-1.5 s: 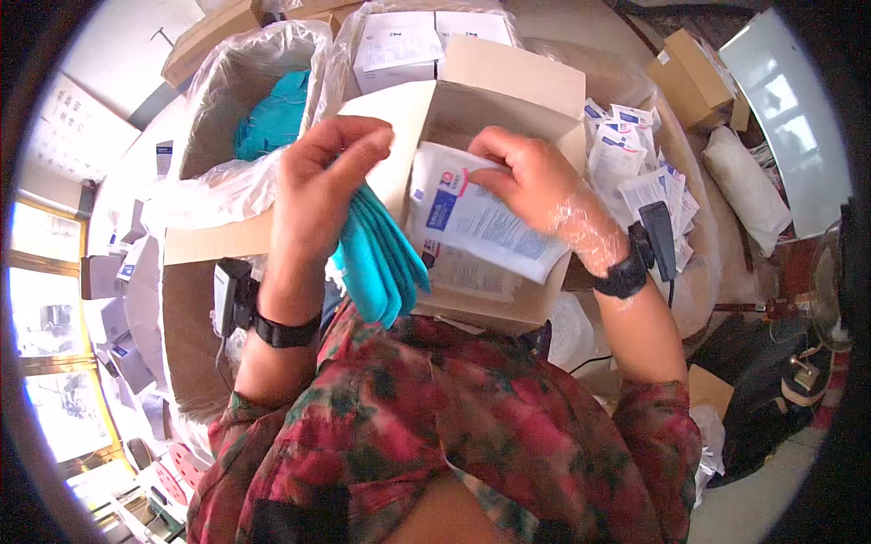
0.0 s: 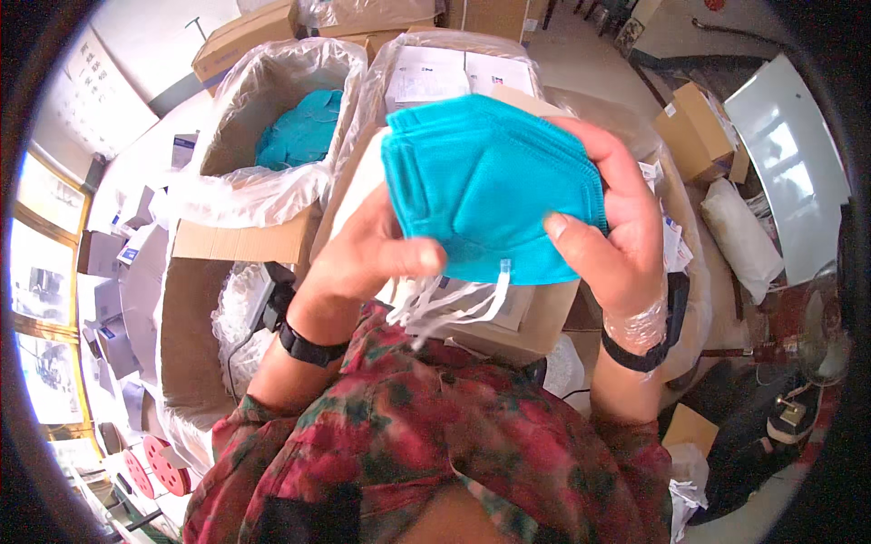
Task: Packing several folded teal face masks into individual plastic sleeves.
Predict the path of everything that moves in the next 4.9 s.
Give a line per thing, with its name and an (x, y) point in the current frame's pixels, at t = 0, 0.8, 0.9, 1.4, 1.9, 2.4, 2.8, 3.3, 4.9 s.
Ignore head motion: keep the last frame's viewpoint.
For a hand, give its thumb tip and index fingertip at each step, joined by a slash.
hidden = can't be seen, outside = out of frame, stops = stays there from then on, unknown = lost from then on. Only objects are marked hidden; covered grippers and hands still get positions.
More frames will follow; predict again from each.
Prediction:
stack of folded teal face masks: (490, 190) (392, 123) (322, 107) (281, 130) (440, 366) (447, 377) (440, 379) (446, 384) (413, 369)
left hand: (440, 244)/(453, 147) (363, 184)/(419, 173) (287, 160)/(371, 151) (238, 171)/(353, 116) (391, 355)/(437, 306) (403, 348)/(422, 319) (392, 360)/(419, 324) (398, 363)/(425, 329) (372, 364)/(400, 305)
right hand: (559, 217)/(545, 127) (451, 269)/(438, 243) (462, 267)/(445, 257) (450, 293)/(437, 294) (475, 278)/(463, 265) (469, 308)/(470, 289) (479, 313)/(480, 300) (485, 311)/(477, 295) (520, 368)/(536, 352)

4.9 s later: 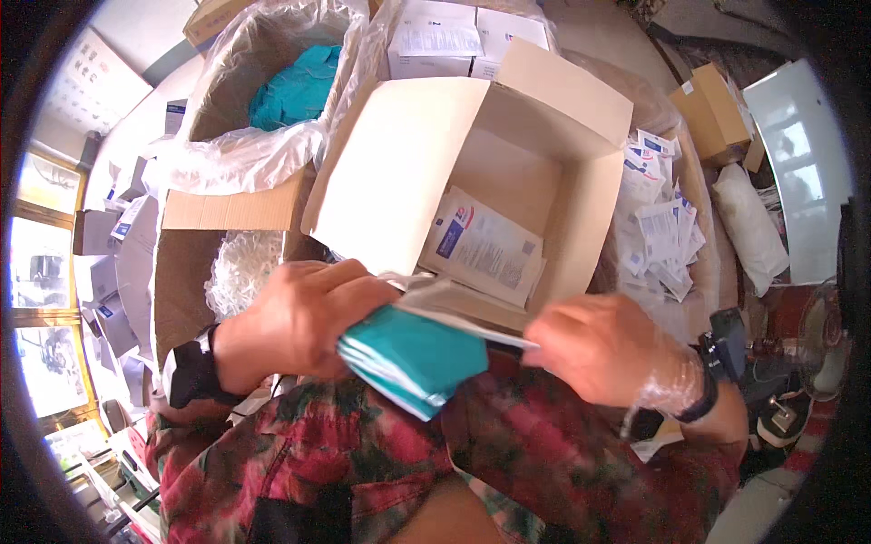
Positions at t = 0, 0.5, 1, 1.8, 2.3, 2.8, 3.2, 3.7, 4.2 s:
stack of folded teal face masks: (412, 359) (346, 298) (340, 286) (419, 385) (416, 385) (429, 384) (427, 384) (396, 369) (375, 366)
left hand: (367, 350)/(398, 286) (316, 295)/(319, 254) (303, 268)/(313, 233) (376, 344)/(431, 337) (373, 348)/(417, 337) (377, 352)/(424, 333) (375, 353)/(426, 331) (351, 344)/(375, 291) (338, 317)/(361, 292)
right hand: (531, 362)/(549, 345) (623, 399)/(634, 383) (686, 269)/(674, 282) (446, 299)/(448, 293) (449, 334)/(446, 323) (443, 337)/(451, 316) (455, 304)/(460, 290) (544, 384)/(559, 371) (637, 249)/(618, 289)

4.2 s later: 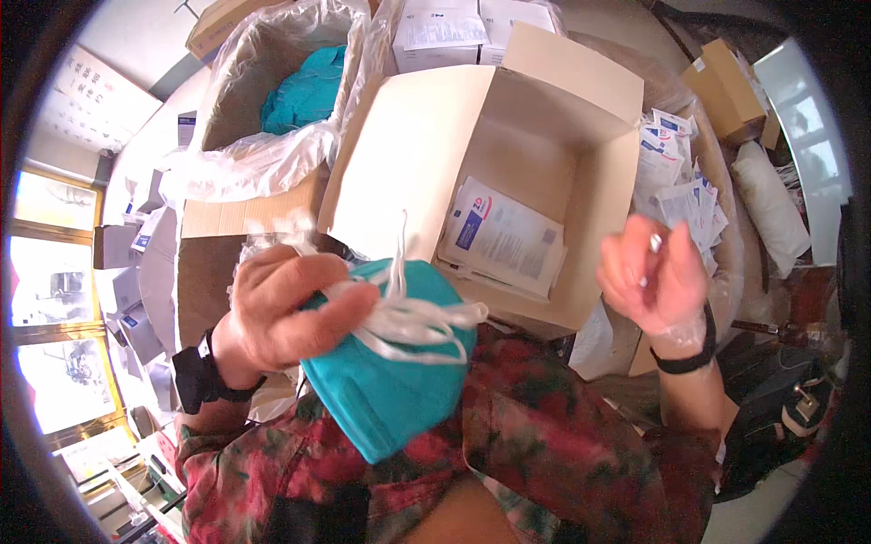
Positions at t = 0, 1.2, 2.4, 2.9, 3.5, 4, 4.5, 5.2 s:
stack of folded teal face masks: (388, 364) (445, 374) (356, 117) (301, 98) (325, 102) (271, 117) (446, 354) (342, 253)
left hand: (350, 317)/(369, 291) (391, 335)/(429, 299) (292, 140)/(358, 129) (269, 114)/(320, 97) (285, 113)/(333, 100) (238, 135)/(288, 132) (385, 360)/(418, 291) (311, 244)/(314, 207)
right hand: (654, 232)/(637, 275) (495, 306)/(497, 326) (489, 201)/(455, 220) (443, 256)/(438, 291) (419, 296)/(407, 322) (461, 293)/(460, 322) (553, 344)/(563, 333) (646, 365)/(651, 374)

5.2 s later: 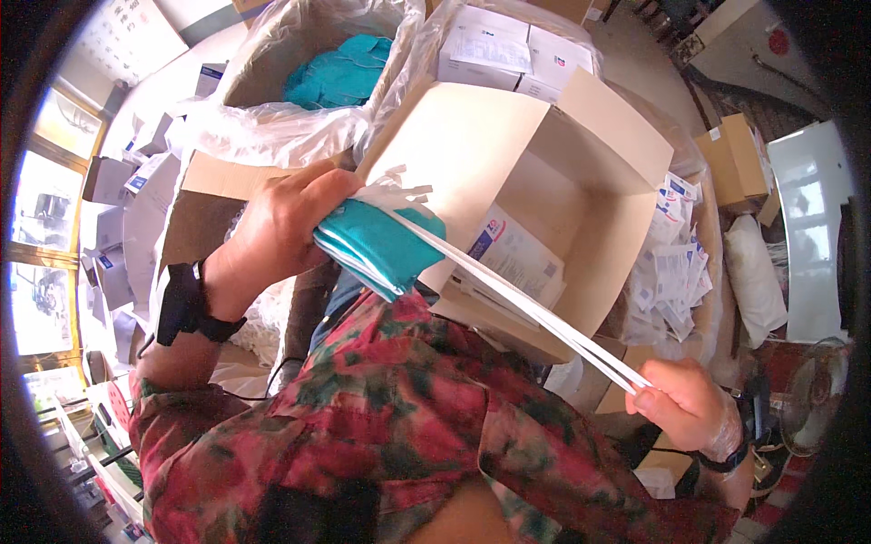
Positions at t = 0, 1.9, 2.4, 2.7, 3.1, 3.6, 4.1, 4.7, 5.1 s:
stack of folded teal face masks: (380, 246) (475, 76) (498, 94) (464, 75) (434, 71) (437, 72) (451, 356) (387, 217) (257, 113)
left hand: (336, 228)/(353, 192) (351, 56)/(415, 70) (354, 66)/(425, 77) (347, 63)/(423, 67) (345, 64)/(413, 72) (340, 57)/(410, 49) (419, 276)/(459, 225) (340, 192)/(338, 152) (237, 133)/(231, 114)
right hand: (636, 401)/(637, 411) (457, 330)/(446, 350) (444, 336)/(416, 361) (446, 354)/(432, 382) (467, 340)/(456, 360) (469, 319)/(459, 348) (580, 286)/(566, 316) (598, 386)/(593, 421) (633, 367)/(619, 385)

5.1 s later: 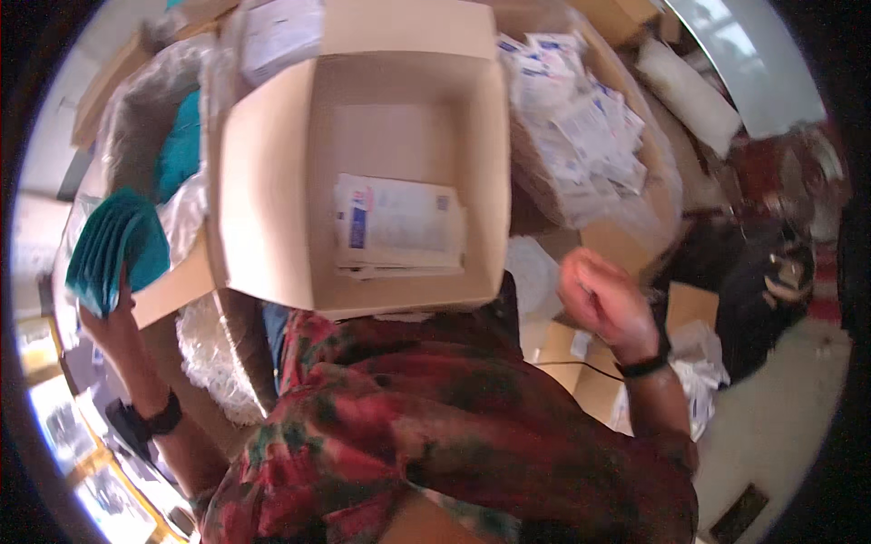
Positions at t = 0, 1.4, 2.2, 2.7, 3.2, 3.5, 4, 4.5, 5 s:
stack of folded teal face masks: (118, 249) (307, 259) (305, 176) (271, 193) (311, 357) (342, 415) (370, 422) (347, 444) (202, 231)
bunch of white elastic mask straps: hidden hidden (345, 274) (308, 248) (325, 410) (347, 421) (465, 452) (539, 436) (430, 183)
left hand: (116, 277)/(103, 266) (339, 285)/(287, 165) (277, 247)/(272, 202) (241, 255)/(218, 215) (329, 367)/(317, 323) (372, 402)/(370, 350) (354, 479)/(345, 467) (290, 484)/(282, 474) (214, 304)/(184, 291)
right hand: (582, 263)/(578, 288) (381, 269)/(331, 209) (319, 104)/(304, 116) (339, 276)/(321, 253) (356, 453)/(332, 439) (371, 457)/(302, 443) (497, 451)/(499, 456) (568, 450)/(578, 437) (405, 188)/(389, 178)

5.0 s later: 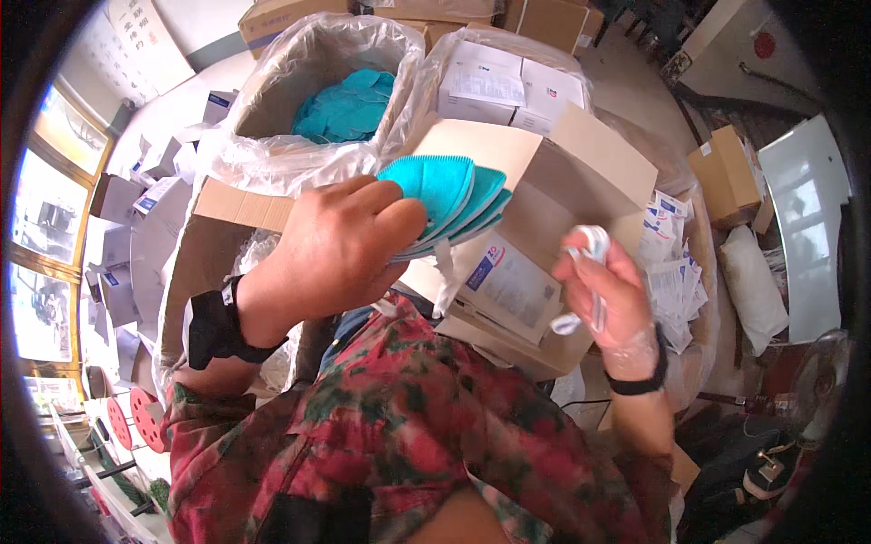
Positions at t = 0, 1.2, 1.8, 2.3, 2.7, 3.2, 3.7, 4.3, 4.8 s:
stack of folded teal face masks: (438, 201) (478, 363) (490, 398) (475, 315) (496, 400) (474, 398) (437, 185) (501, 227) (543, 247)
bunch of white elastic mask straps: (589, 272) (554, 403) (590, 421) (480, 337) (583, 439) (601, 442) (580, 273) (573, 246) (593, 216)
left hand: (394, 256)/(396, 229) (432, 401)/(445, 382) (434, 435)/(442, 412) (431, 361)/(441, 321) (435, 444)/(437, 429) (389, 423)/(398, 409) (441, 217)/(441, 182) (477, 224)/(476, 236) (504, 250)/(556, 233)
right hand: (575, 267)/(565, 255) (535, 411)/(530, 398) (550, 447)/(566, 430) (452, 369)/(461, 367) (543, 485)/(543, 461) (577, 473)/(585, 454) (551, 294)/(544, 270) (534, 270)/(511, 222) (585, 218)/(531, 194)

